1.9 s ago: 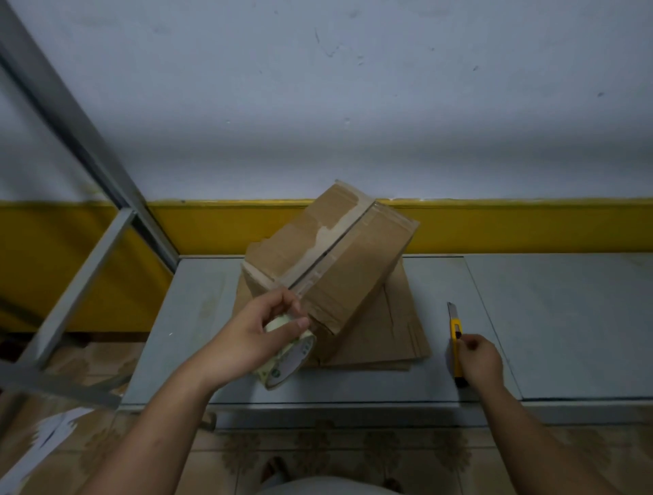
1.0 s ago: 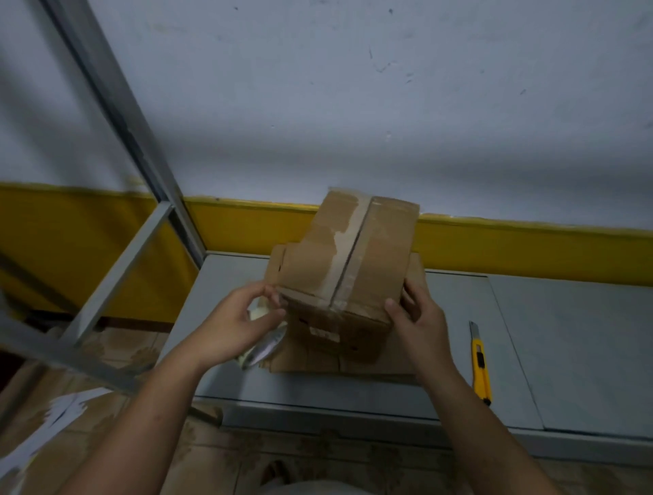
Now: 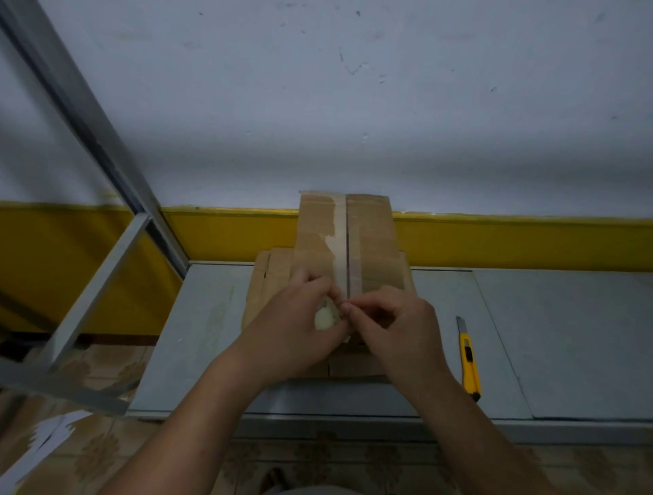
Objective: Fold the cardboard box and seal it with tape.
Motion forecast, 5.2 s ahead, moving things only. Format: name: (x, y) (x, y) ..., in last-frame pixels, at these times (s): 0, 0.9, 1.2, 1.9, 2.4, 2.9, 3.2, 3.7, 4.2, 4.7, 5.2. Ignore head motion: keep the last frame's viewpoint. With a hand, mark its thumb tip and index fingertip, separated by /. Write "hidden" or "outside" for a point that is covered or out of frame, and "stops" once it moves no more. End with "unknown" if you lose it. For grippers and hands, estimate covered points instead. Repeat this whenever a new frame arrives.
brown cardboard box: (347, 255) (347, 255) (347, 255) (347, 255) (347, 255) (347, 255) (347, 255) (359, 271) (392, 283) (405, 297) (427, 300)
roll of clear tape: (325, 317) (312, 315) (317, 330) (234, 328) (244, 320) (246, 321) (260, 324) (287, 337) (370, 374) (364, 393) (371, 396)
left hand: (359, 319)/(350, 309) (343, 305)/(309, 336) (317, 323)/(315, 341) (279, 308)/(228, 326) (283, 297)/(239, 306) (284, 300)/(245, 311) (285, 306)/(262, 319) (311, 313)/(289, 331) (385, 343)/(373, 360) (386, 354)/(355, 357) (382, 361)/(382, 313)
right hand: (343, 311)/(343, 301) (390, 283)/(384, 285) (406, 281)/(397, 285) (424, 297)/(413, 303) (423, 307)/(413, 309) (416, 313)/(408, 317) (403, 318)/(401, 321) (438, 291)/(422, 298) (447, 280)/(450, 274) (453, 286)/(458, 277) (479, 282)/(470, 285)

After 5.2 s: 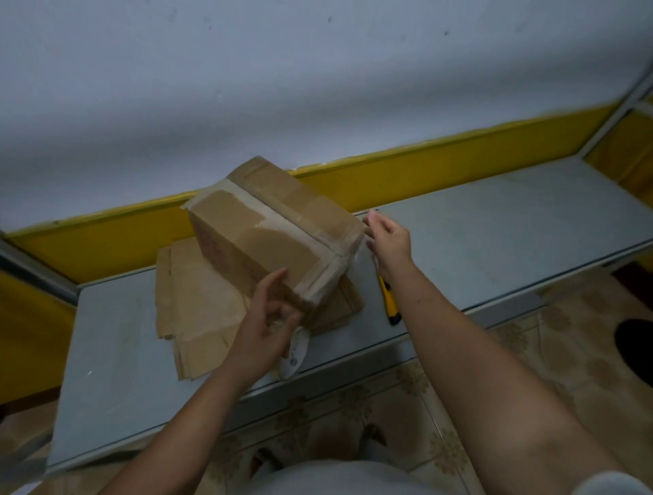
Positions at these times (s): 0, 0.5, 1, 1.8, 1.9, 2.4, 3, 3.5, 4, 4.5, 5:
brown cardboard box: (273, 240) (287, 229) (267, 238) (259, 243) (259, 243) (263, 244) (266, 242) (269, 238) (264, 241) (240, 245) (232, 245)
roll of clear tape: (292, 350) (302, 344) (290, 362) (276, 372) (274, 371) (272, 368) (260, 364) (253, 355) (244, 317) (180, 322) (180, 323)
yellow utility knife: (390, 297) (390, 286) (365, 319) (310, 334) (316, 336) (414, 285) (325, 275) (386, 236) (372, 202) (337, 239) (318, 249)
left hand: (296, 315)/(283, 271) (312, 308)/(301, 264) (307, 324)/(291, 276) (304, 332)/(294, 278) (301, 332)/(292, 276) (299, 334)/(291, 275) (291, 334)/(293, 271) (285, 324)/(291, 270) (280, 306)/(263, 264) (222, 327)/(200, 275) (235, 316)/(194, 272)
right hand: (371, 216)/(367, 221) (388, 295)/(398, 299) (387, 347)/(377, 332) (339, 341)/(341, 348) (348, 344)/(349, 353) (413, 305)/(424, 321) (298, 315)/(324, 293) (365, 253)/(377, 261) (351, 237)/(366, 229) (311, 282)/(327, 260) (291, 301)/(316, 261)

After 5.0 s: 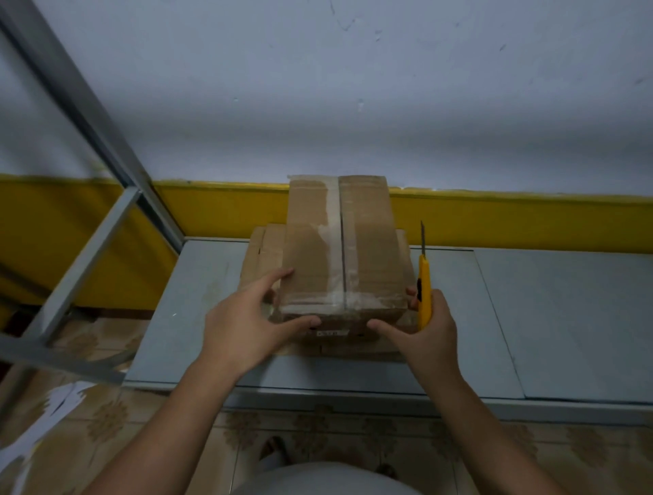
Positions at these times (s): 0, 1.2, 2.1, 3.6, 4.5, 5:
brown cardboard box: (342, 256) (341, 258) (344, 255) (357, 268) (343, 250) (352, 250)
roll of clear tape: (267, 309) (263, 307) (283, 321) (261, 373) (327, 391) (336, 343)
yellow utility knife: (423, 286) (442, 300) (456, 276) (485, 256) (416, 222) (431, 266)
left hand: (318, 321)/(291, 265) (298, 322)/(291, 267) (316, 341)/(312, 280) (294, 343)/(302, 304) (369, 371)/(377, 340) (373, 332)/(371, 264)
right hand: (372, 325)/(406, 291) (408, 317)/(422, 312) (423, 283)/(439, 309) (446, 268)/(465, 291) (373, 258)/(400, 249) (388, 302)/(402, 304)

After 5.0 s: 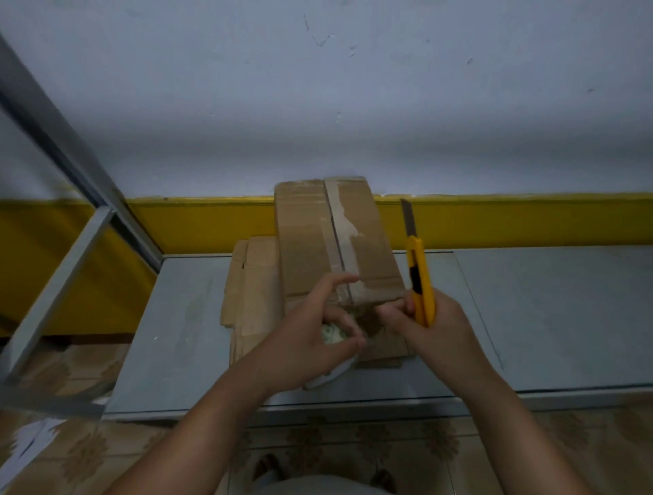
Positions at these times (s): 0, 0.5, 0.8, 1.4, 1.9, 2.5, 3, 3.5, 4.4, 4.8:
brown cardboard box: (337, 255) (337, 255) (337, 255) (337, 255) (337, 255) (337, 255) (337, 255) (337, 255) (341, 269) (339, 272)
roll of clear tape: (332, 357) (364, 338) (373, 360) (369, 341) (386, 358) (328, 359) (242, 337) (234, 324) (242, 343) (238, 347)
yellow utility knife: (419, 274) (426, 282) (432, 290) (445, 296) (460, 281) (498, 277) (473, 281) (467, 280) (470, 278) (474, 279)
left hand: (368, 343)/(361, 275) (397, 351)/(389, 272) (387, 325)/(376, 273) (398, 330)/(381, 276) (388, 355)/(398, 364) (340, 344)/(327, 372) (271, 302)/(228, 331) (275, 296)/(230, 310) (282, 307)/(286, 289) (272, 311)/(293, 290)
right hand: (380, 311)/(394, 313) (378, 322)/(400, 308) (392, 311)/(400, 305) (396, 319)/(404, 321) (398, 317)/(429, 307) (443, 284)/(465, 284) (423, 289)/(448, 290) (418, 290)/(443, 292) (425, 291)/(444, 293) (429, 290)/(447, 291)

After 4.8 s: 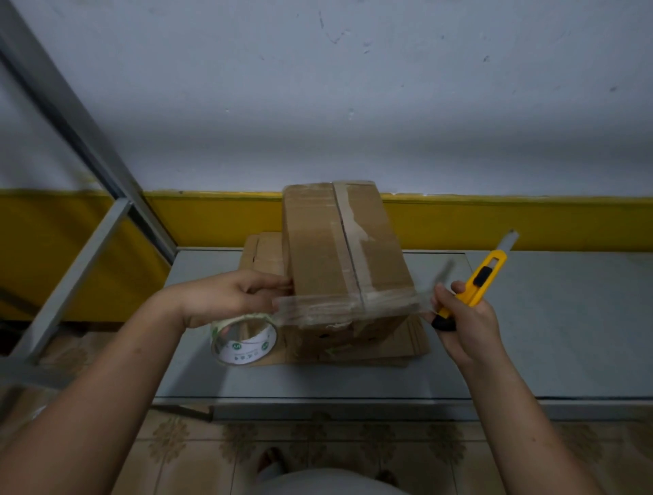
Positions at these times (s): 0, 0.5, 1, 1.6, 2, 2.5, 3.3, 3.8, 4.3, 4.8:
roll of clear tape: (244, 338) (240, 336) (240, 343) (254, 341) (248, 351) (240, 354) (231, 368) (236, 362) (236, 363) (261, 353)
yellow utility knife: (482, 279) (488, 281) (498, 271) (493, 287) (491, 278) (489, 285) (472, 306) (470, 304) (456, 302) (451, 299)
left hand: (278, 304)/(299, 284) (269, 305)/(290, 278) (264, 311)/(284, 281) (279, 305)/(291, 293) (276, 317)/(287, 318) (268, 325)/(275, 325) (258, 338)/(275, 338) (262, 335)/(280, 333) (269, 342)/(283, 337) (297, 332)/(300, 331)
right hand: (435, 289)/(453, 290) (439, 288)/(458, 292) (440, 279)/(466, 283) (460, 286)/(475, 296) (442, 294)/(464, 294) (437, 295)/(460, 297) (427, 310)/(448, 315) (425, 307)/(444, 312) (413, 313)/(432, 316) (414, 307)/(430, 313)

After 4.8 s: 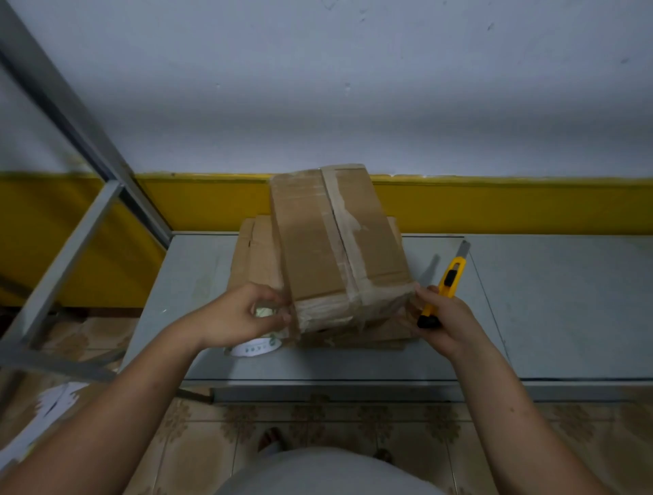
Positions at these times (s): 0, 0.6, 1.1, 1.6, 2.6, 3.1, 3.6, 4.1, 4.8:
brown cardboard box: (339, 252) (350, 239) (344, 241) (348, 241) (349, 239) (349, 238) (346, 242) stops
roll of clear tape: (255, 335) (342, 333) (331, 351) (335, 352) (333, 348) (327, 345) (315, 328) (218, 315) (217, 326)
yellow utility knife: (449, 281) (518, 232) (380, 246) (391, 243) (381, 348) (369, 335) (462, 366) (457, 315) (455, 325)
left hand: (292, 314)/(294, 313) (362, 306)/(350, 311) (359, 314)/(345, 324) (359, 325)/(340, 284) (354, 323)/(341, 283) (351, 323)/(344, 284) (335, 322)/(330, 296) (219, 315)/(220, 296) (218, 326)/(225, 304)
right hand: (411, 289)/(427, 295) (474, 251)/(491, 261) (371, 279)/(389, 279) (382, 268)/(395, 271) (398, 354)/(400, 389) (386, 333)/(392, 370) (478, 378)/(497, 411) (453, 338)/(464, 346) (455, 274)/(457, 249)

